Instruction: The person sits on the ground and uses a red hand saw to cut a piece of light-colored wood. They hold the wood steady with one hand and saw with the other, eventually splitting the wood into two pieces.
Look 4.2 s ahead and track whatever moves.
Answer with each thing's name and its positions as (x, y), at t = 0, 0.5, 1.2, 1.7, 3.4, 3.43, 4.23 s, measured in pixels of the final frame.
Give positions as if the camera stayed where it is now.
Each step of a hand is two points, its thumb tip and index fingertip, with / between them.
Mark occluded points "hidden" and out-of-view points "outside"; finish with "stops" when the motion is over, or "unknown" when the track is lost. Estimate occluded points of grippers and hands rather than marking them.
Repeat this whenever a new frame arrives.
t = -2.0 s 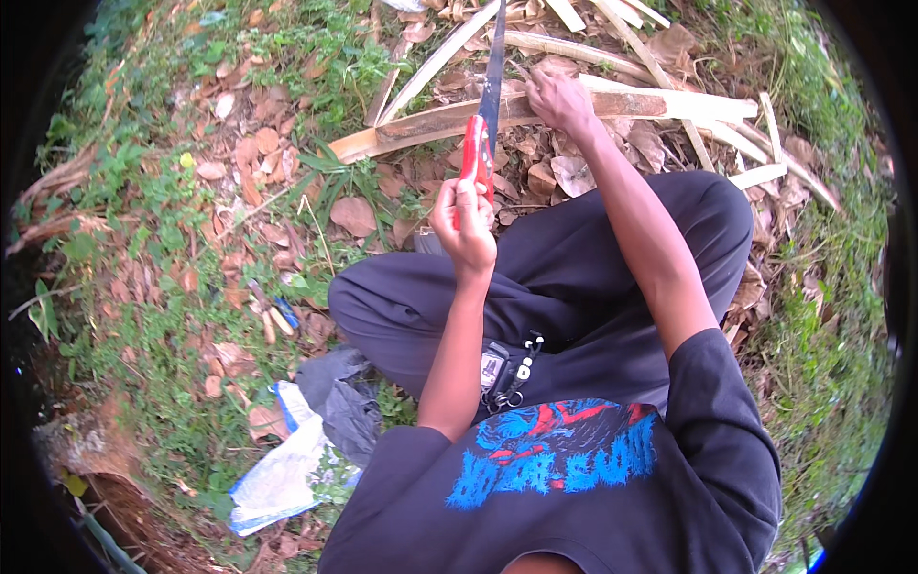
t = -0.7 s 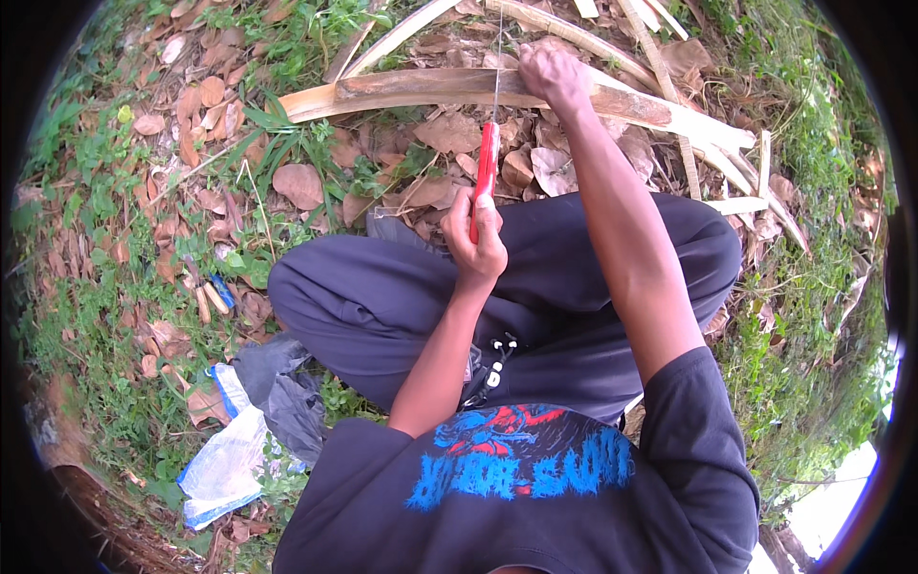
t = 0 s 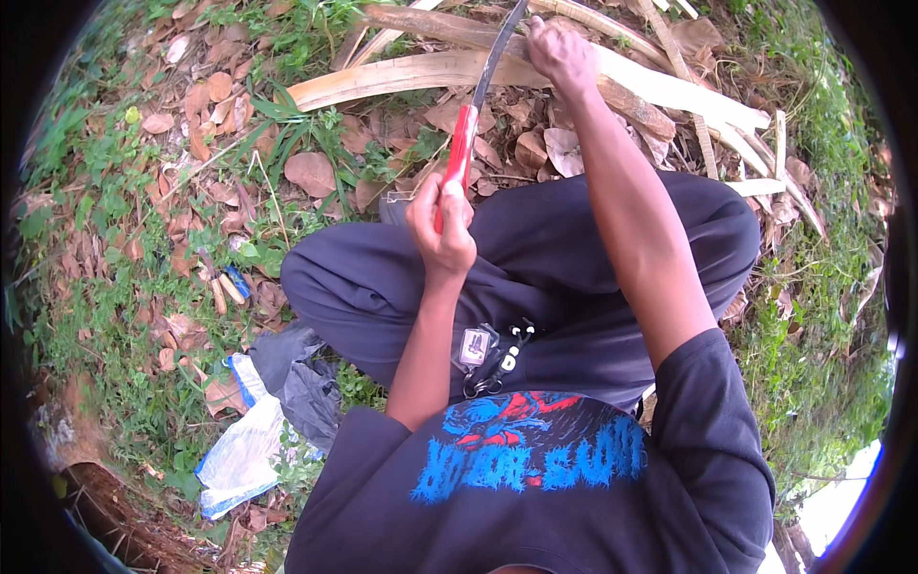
red-handled hand saw: (475, 105) (484, 88) (493, 85) (483, 135) (495, 85) (497, 67) (478, 127)
left hand: (449, 183)/(456, 207) (481, 170)/(481, 181) (484, 162)/(479, 173) (466, 223)/(467, 237) (470, 156)/(476, 169) (474, 125)/(480, 142) (436, 193)/(443, 216)
right hand: (536, 18)/(548, 39) (526, 63)/(548, 31) (519, 51)/(552, 25) (519, 39)/(558, 27) (521, 57)/(549, 31) (517, 60)/(544, 33) (519, 66)/(537, 27)

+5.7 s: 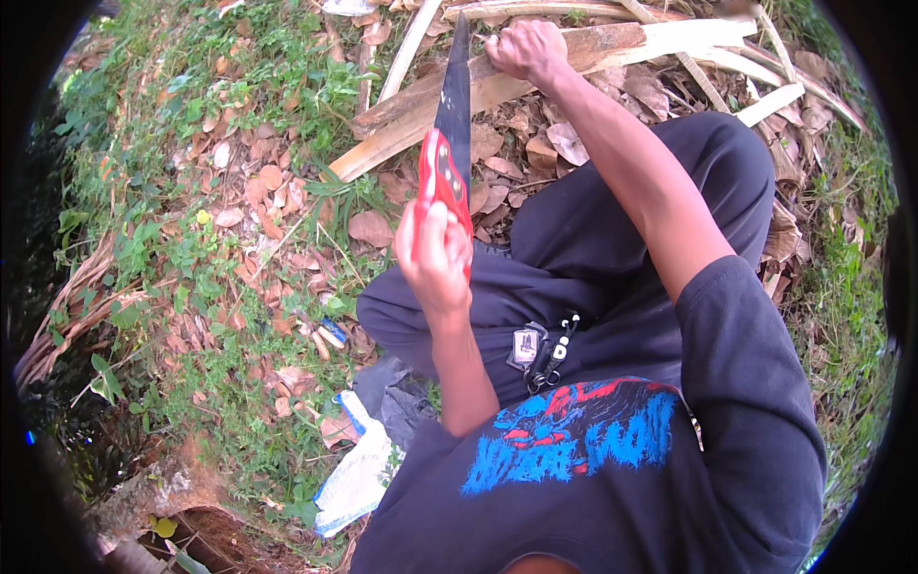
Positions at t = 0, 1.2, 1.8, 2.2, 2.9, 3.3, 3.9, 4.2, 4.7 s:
red-handled hand saw: (449, 139) (466, 173) (461, 172) (471, 195) (456, 103) (457, 135) (447, 151) (451, 194) (479, 180)
short brown wood piece: (491, 63) (496, 69) (494, 71) (496, 67) (487, 68) (487, 72) (492, 52) (488, 69) (443, 95)
left hand: (436, 214)/(445, 226) (463, 249)/(471, 256) (457, 246)/(468, 253) (469, 279)/(481, 267) (463, 178)/(469, 171) (456, 211)/(466, 210) (461, 244)/(467, 246) (452, 281)/(459, 285) (532, 263)/(542, 250)
right hand: (495, 39)/(519, 58) (495, 47)/(522, 65) (495, 50)/(526, 69) (494, 48)/(522, 64) (494, 46)/(520, 61) (497, 47)/(519, 58) (505, 36)/(521, 47) (501, 40)/(519, 37) (572, 305)/(571, 251)

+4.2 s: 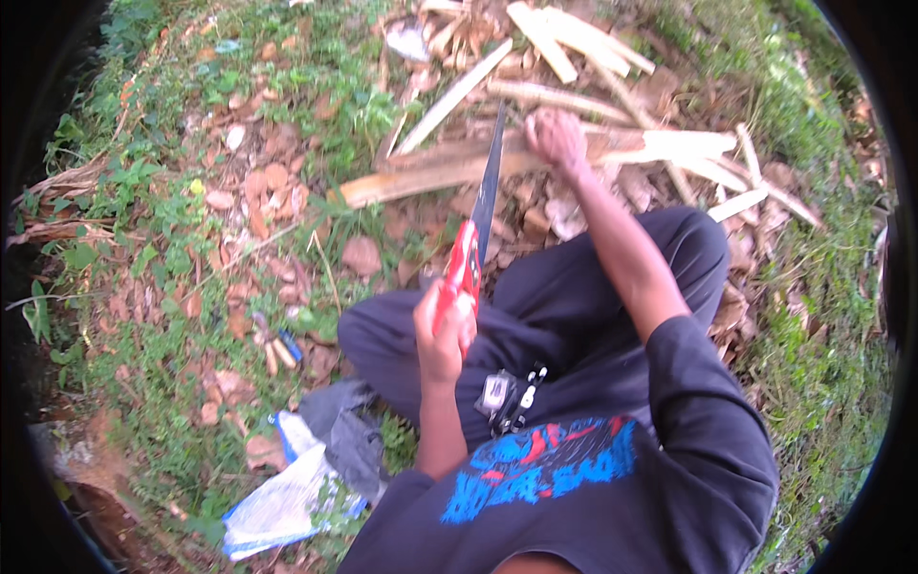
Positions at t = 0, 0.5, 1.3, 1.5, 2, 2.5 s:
red-handled hand saw: (476, 227) (506, 219) (527, 218) (521, 210) (509, 141) (497, 81)
short brown wood piece: (514, 142) (500, 145) (536, 133) (534, 135) (521, 159) (524, 133)
left hand: (460, 300)/(462, 307) (535, 293)/(539, 289) (469, 189)/(447, 162) (460, 182)/(441, 158) (466, 186)/(449, 169) (473, 187)/(456, 169)
right hand: (526, 122)/(539, 124) (558, 339)/(559, 296) (545, 303)/(556, 292) (536, 289)/(542, 279) (489, 114)/(506, 139) (467, 16)/(489, 29)

